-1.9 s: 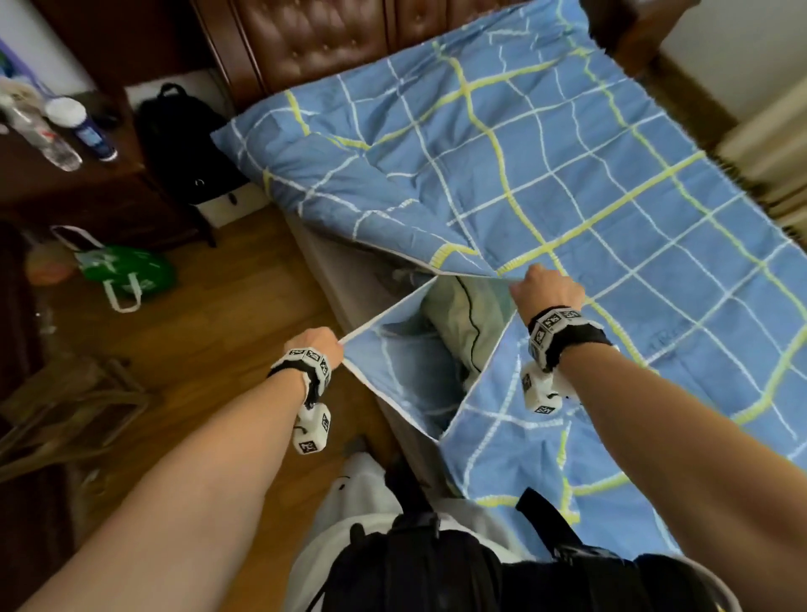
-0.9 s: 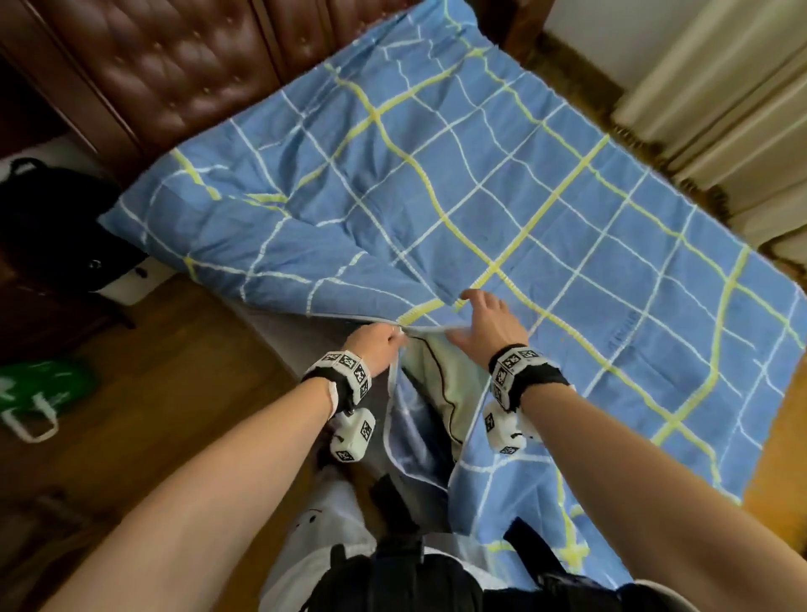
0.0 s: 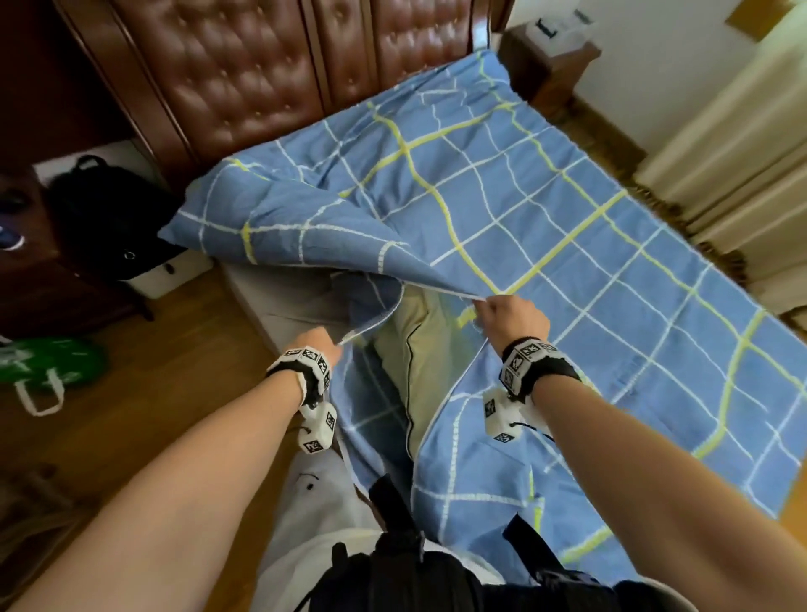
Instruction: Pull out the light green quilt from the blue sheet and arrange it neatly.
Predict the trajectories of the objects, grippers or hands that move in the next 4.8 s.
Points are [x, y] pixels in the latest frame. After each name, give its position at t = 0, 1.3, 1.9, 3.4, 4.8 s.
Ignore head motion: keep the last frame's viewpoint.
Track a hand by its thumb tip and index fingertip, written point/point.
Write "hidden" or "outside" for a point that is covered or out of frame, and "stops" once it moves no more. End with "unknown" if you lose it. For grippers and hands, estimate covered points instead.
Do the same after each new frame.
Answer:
blue checked duvet cover: [530, 278] [442, 228] [396, 192] [416, 134] [485, 366]
light green quilt: [422, 353] [422, 353] [422, 353] [422, 353] [358, 343]
left hand: [343, 345]/[324, 345] [271, 306]/[259, 320] [218, 339]/[215, 344] [237, 265]/[232, 275] [372, 444]/[412, 411]
right hand: [479, 300]/[485, 325] [342, 300]/[342, 268] [314, 187]/[327, 202] [379, 143]/[385, 167] [425, 492]/[478, 528]

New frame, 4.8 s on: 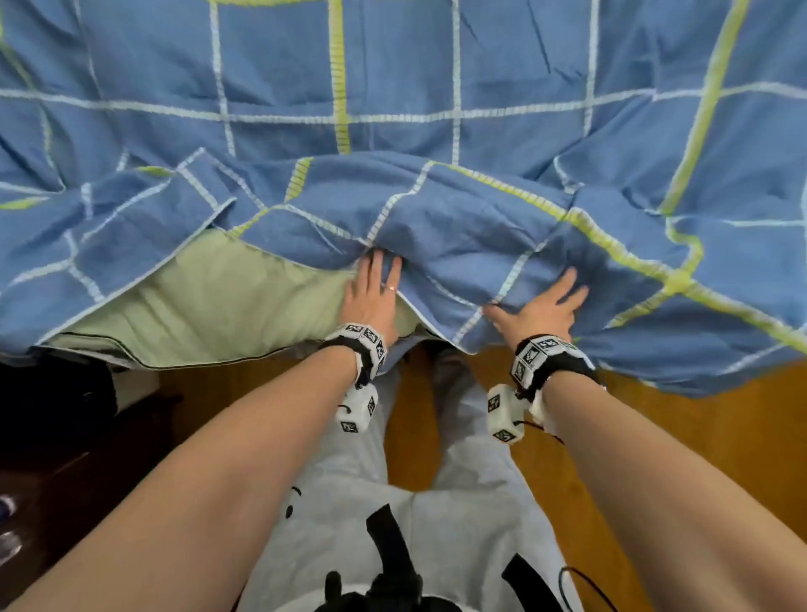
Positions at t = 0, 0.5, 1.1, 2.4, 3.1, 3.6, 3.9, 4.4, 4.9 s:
blue checked duvet cover: [403, 114] [365, 14] outside outside outside outside outside outside hidden
light green quilt: [233, 303] [211, 310] [105, 388] [90, 551] outside hidden outside hidden hidden
left hand: [397, 327]/[394, 259] [405, 247]/[391, 251] [401, 258]/[415, 248] [456, 306]/[535, 237] unknown
right hand: [486, 309]/[566, 278] [564, 247]/[548, 264] [624, 218]/[601, 235] [777, 228]/[722, 240] outside outside outside outside outside

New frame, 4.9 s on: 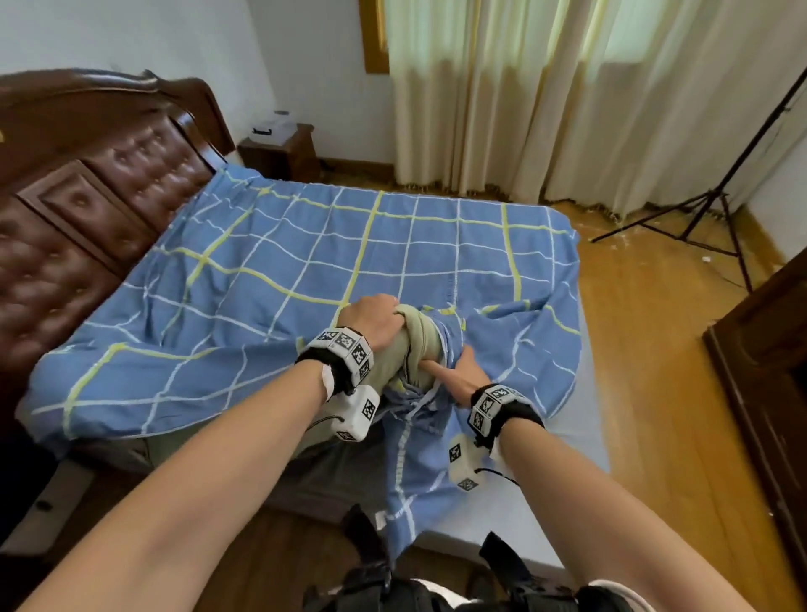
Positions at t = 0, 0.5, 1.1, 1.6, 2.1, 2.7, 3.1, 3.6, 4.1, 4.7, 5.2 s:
blue checked duvet cover: [347, 271] [357, 282] [293, 275] [278, 274] [337, 248] [352, 327] [366, 373] [488, 371] [477, 354] [474, 323] [499, 322]
light green quilt: [397, 353] [361, 370] [323, 405] [318, 341] [332, 402] [384, 502] [421, 573] [466, 587] [469, 552] [530, 560] [533, 517]
left hand: [393, 314]/[389, 322] [341, 321]/[339, 328] [333, 340]/[350, 307] [404, 345]/[408, 346] [320, 278]/[332, 272] [331, 494]/[344, 478] [379, 604]/[382, 543] [588, 580]/[501, 524] [536, 502]/[520, 497] outside [585, 537]/[525, 540]
right hand: [417, 360]/[455, 344] [433, 409]/[473, 394] [443, 413]/[454, 409] [458, 398]/[460, 385] [479, 393]/[485, 382] [462, 438]/[470, 421] [509, 496]/[516, 468] [572, 510]/[572, 486] [572, 484]/[588, 459] [571, 453]/[560, 440] [567, 467]/[565, 449]

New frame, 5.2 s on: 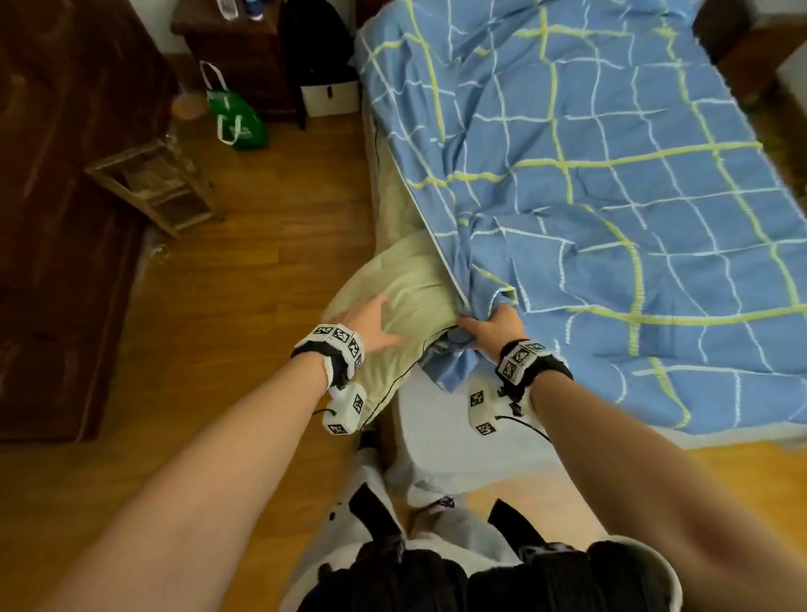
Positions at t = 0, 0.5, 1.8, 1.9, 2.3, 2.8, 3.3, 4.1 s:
blue checked duvet cover: [574, 189] [569, 169] [631, 201] [623, 195] [621, 190] [630, 216] [594, 194] [697, 203]
light green quilt: [403, 297] [391, 257] [440, 275] [443, 271] [445, 283] [459, 289] [433, 261] [477, 257]
left hand: [403, 341]/[386, 299] [440, 293]/[447, 289] [506, 315]/[508, 314] [496, 313]/[499, 315] [412, 312]/[421, 319] [421, 322]/[425, 327] [390, 288]/[399, 285] [562, 291]/[559, 293]
right hand: [457, 321]/[476, 328] [479, 324]/[505, 304] [529, 344]/[547, 342] [531, 344]/[549, 338] [558, 345]/[565, 333] [565, 342]/[580, 354] [538, 324]/[547, 319] [599, 303]/[618, 306]

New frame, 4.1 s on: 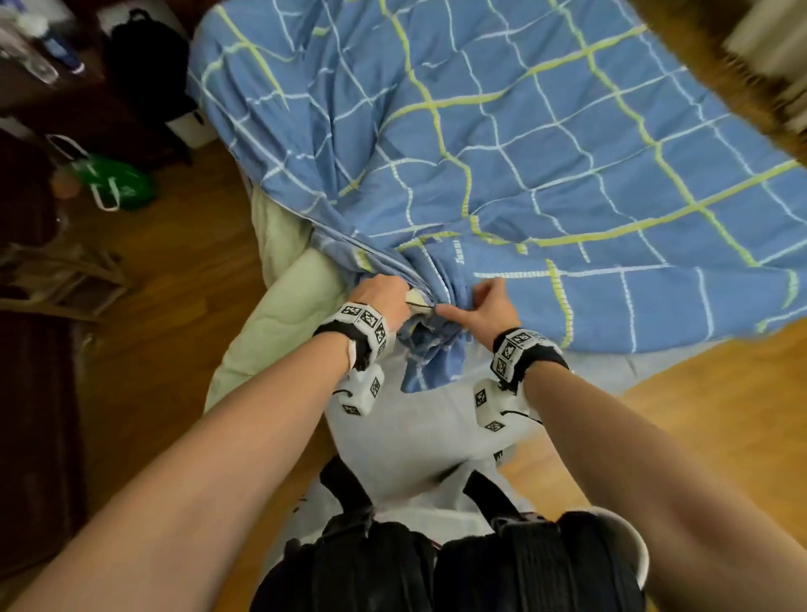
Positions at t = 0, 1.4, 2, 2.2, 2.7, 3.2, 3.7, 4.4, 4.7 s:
blue checked duvet cover: [504, 164] [471, 149] [489, 167] [484, 147] [468, 161] [465, 206] [456, 203] [506, 175] [481, 173]
light green quilt: [290, 303] [306, 276] [295, 308] [297, 290] [293, 273] [298, 306] [297, 312] [325, 284] [320, 270]
left hand: [399, 305]/[403, 304] [313, 298]/[317, 285] [419, 286]/[424, 284] [392, 283]/[392, 280] [288, 318]/[296, 315] [402, 336]/[362, 308] [371, 345]/[369, 340] [362, 313]/[370, 301] [332, 282]/[328, 287]
right hand: [437, 308]/[472, 296] [483, 278]/[492, 270] [475, 291]/[476, 270] [498, 281]/[499, 255] [447, 289]/[461, 255] [413, 308]/[451, 283] [397, 319]/[420, 281] [463, 304]/[503, 279] [424, 303]/[479, 270]

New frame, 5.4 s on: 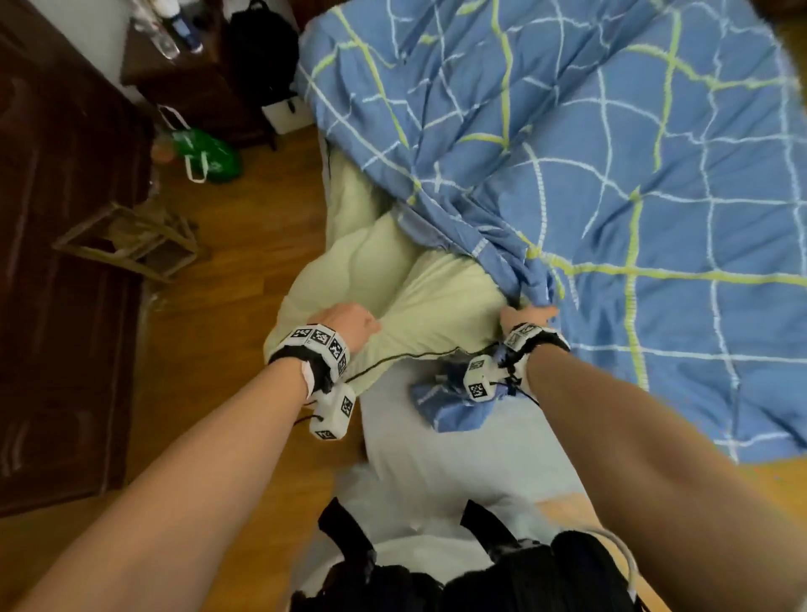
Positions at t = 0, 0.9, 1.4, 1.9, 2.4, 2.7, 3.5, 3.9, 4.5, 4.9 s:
blue checked duvet cover: [580, 189] [592, 154] [592, 154] [592, 154] [592, 154] [408, 58] [421, 28] [404, 29] outside outside
light green quilt: [385, 284] [397, 294] [397, 294] [397, 294] [397, 294] [397, 294] [372, 280] [371, 271] [399, 252] [407, 263]
left hand: [377, 320]/[363, 339] [173, 316]/[189, 310] [71, 238]/[90, 234] [87, 140]/[100, 139] [239, 62]/[252, 56] [289, 80]/[312, 75] [337, 51]/[337, 58] [326, 33]/[327, 36] outside outside
right hand: [510, 313]/[550, 308] [280, 316]/[305, 307] [166, 250]/[193, 243] [176, 185]/[201, 184] [289, 110]/[302, 135] [338, 95]/[343, 132] [346, 77]/[352, 82] [340, 77]/[341, 87] outside outside

